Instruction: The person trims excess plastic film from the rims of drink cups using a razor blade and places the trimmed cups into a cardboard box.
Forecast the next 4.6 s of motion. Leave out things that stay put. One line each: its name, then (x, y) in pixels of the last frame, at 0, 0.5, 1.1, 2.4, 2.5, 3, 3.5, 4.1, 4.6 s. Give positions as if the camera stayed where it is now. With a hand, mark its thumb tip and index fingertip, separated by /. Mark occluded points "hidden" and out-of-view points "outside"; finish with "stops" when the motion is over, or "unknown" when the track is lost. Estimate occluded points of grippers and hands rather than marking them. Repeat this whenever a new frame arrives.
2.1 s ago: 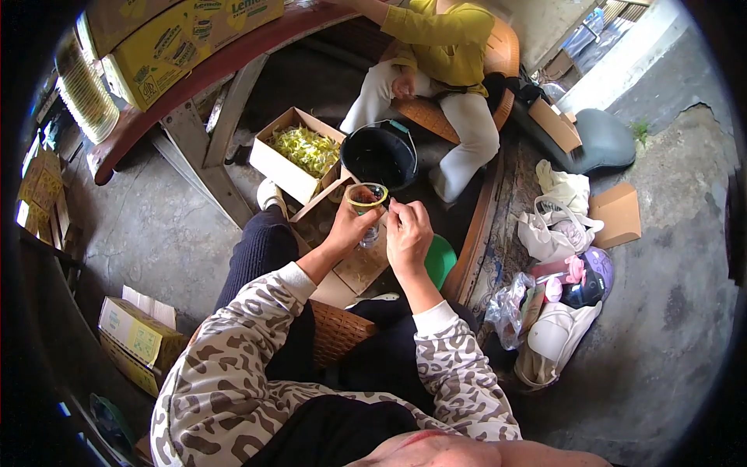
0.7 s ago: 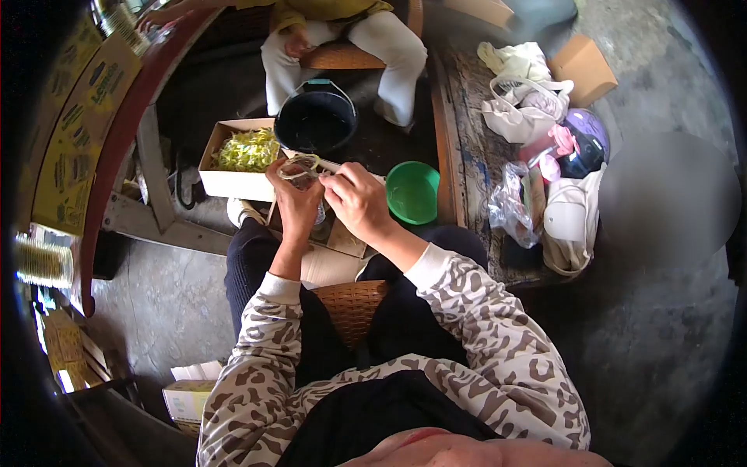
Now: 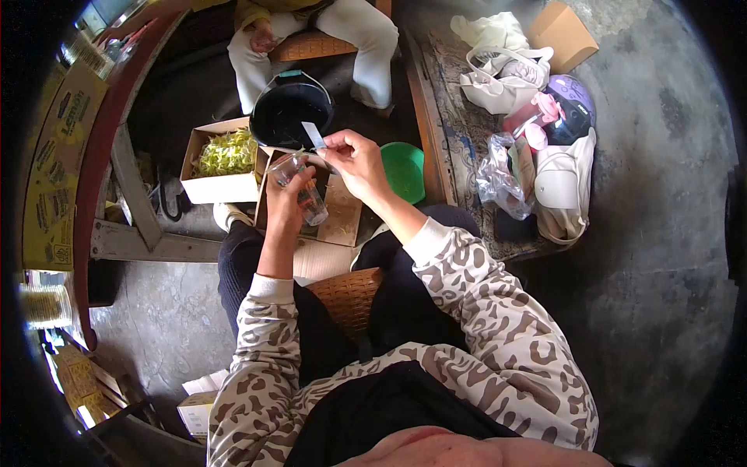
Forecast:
clear plastic cup with yellow rim: (296, 184) (295, 183) (293, 182) (254, 177) (253, 178) (254, 178) (256, 178) (257, 175) (275, 181)
thin metal razor blade: (314, 135) (310, 146) (305, 147) (262, 150) (261, 150) (262, 145) (262, 145) (262, 142) (281, 144)
left hand: (306, 170)/(297, 155) (307, 170)/(292, 151) (305, 172)/(293, 148) (262, 167)/(245, 145) (261, 166)/(245, 144) (261, 164)/(248, 143) (261, 164)/(249, 143) (263, 164)/(249, 145) (284, 169)/(274, 145)
right hand: (321, 152)/(325, 146) (312, 164)/(316, 160) (310, 165)/(312, 157) (494, 229)/(510, 221) (493, 229)/(510, 221) (493, 233)/(513, 224) (494, 238)/(516, 229) (499, 228)/(518, 226) (372, 159)/(383, 133)

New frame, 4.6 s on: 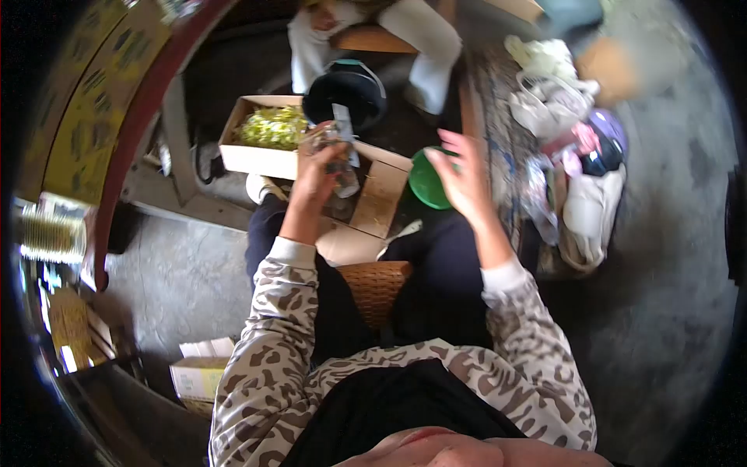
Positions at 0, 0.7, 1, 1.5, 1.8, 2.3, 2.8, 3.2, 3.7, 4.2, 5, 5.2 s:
clear plastic cup with yellow rim: (331, 158) (343, 156) (348, 155) (351, 150) (344, 146) (339, 158) (347, 169) (364, 175) (345, 157) (353, 161) (360, 159) (366, 165)
thin metal razor blade: (343, 124) (361, 129) (375, 129) (379, 129) (373, 130) (364, 132) (377, 130) (387, 125) (378, 127) (374, 137) stops
left hand: (343, 148)/(335, 124) (357, 150)/(349, 128) (367, 157)/(355, 130) (367, 163)/(350, 132) (360, 159)/(347, 135) (352, 167)/(351, 142) (357, 168)/(360, 140) (370, 192)/(380, 145) (362, 177)/(348, 120) (360, 183)/(355, 127) (366, 179)/(363, 146) (372, 184)/(370, 150)
right hand: (430, 154)/(443, 132) (366, 144)/(368, 141) (372, 145)/(377, 141) (394, 139)/(395, 135) (388, 153)/(383, 146) (376, 154)/(378, 154) (390, 142)/(392, 136) (395, 137)/(397, 131) (388, 142)/(387, 137) (381, 150)/(380, 146) (392, 143)/(392, 137) (392, 147)/(391, 142)

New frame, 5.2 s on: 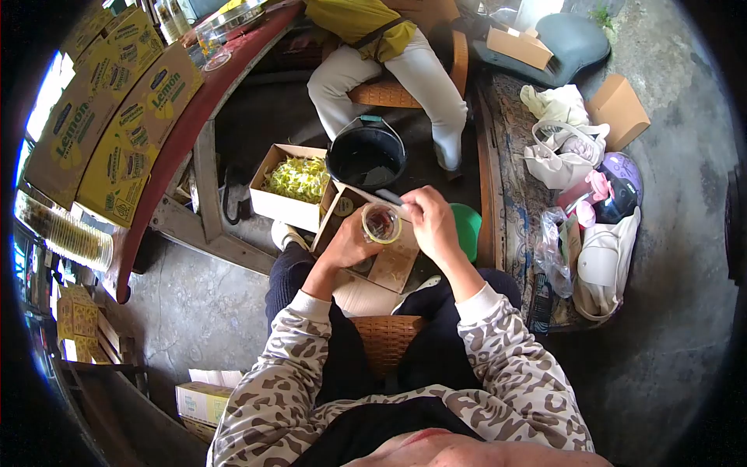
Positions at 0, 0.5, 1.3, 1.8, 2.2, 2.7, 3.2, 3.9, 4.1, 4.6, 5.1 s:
clear plastic cup with yellow rim: (381, 224) (377, 219) (377, 222) (360, 209) (362, 204) (364, 207) (369, 210) (365, 209) (334, 199) (64, 228) hidden
thin metal razor blade: (391, 197) (393, 192) (390, 193) (377, 203) (382, 203) (384, 208) (387, 205) (386, 197) (404, 190) stops
left hand: (385, 243)/(385, 210) (386, 236)/(382, 204) (387, 238)/(385, 208) (379, 218)/(357, 195) (377, 215)/(348, 181) (382, 213)/(346, 193) (384, 212)/(349, 196) (373, 217)/(343, 194) (344, 202)/(311, 178) (77, 228)/(48, 232) unknown
right hand: (405, 208)/(404, 204) (405, 204)/(406, 198) (399, 205)/(400, 201) (392, 215)/(394, 209) (392, 214)/(397, 209) (389, 218)/(396, 214) (395, 214)/(399, 212) (390, 210)/(397, 207) (406, 202)/(411, 199) stops

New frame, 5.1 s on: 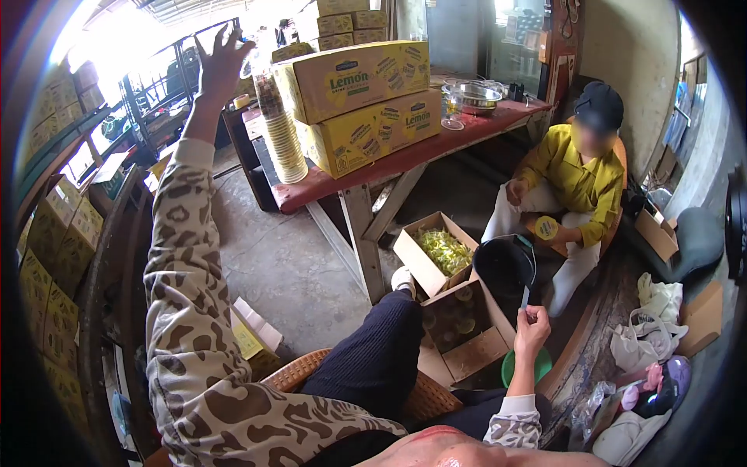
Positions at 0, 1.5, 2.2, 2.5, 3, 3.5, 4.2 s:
thin metal razor blade: (525, 299) (524, 299) (526, 301) (523, 314) (523, 312) (534, 311) (531, 306)
drink cup with yellow Lemon film lid: hidden hidden (465, 324) (465, 324) (464, 329) (487, 315) (478, 293)
left hand: (231, 59)/(250, 41) (334, 113)/(313, 91) (464, 326)/(467, 316) (461, 332)/(465, 317) (463, 339)/(472, 317) (484, 318)/(496, 301) (478, 282)/(487, 275)
right hand: (523, 309)/(527, 310) (523, 309)/(527, 310) (527, 313)/(531, 311) (527, 324)/(530, 321) (526, 323)/(530, 320) (536, 322)/(539, 319) (533, 317)/(536, 315)

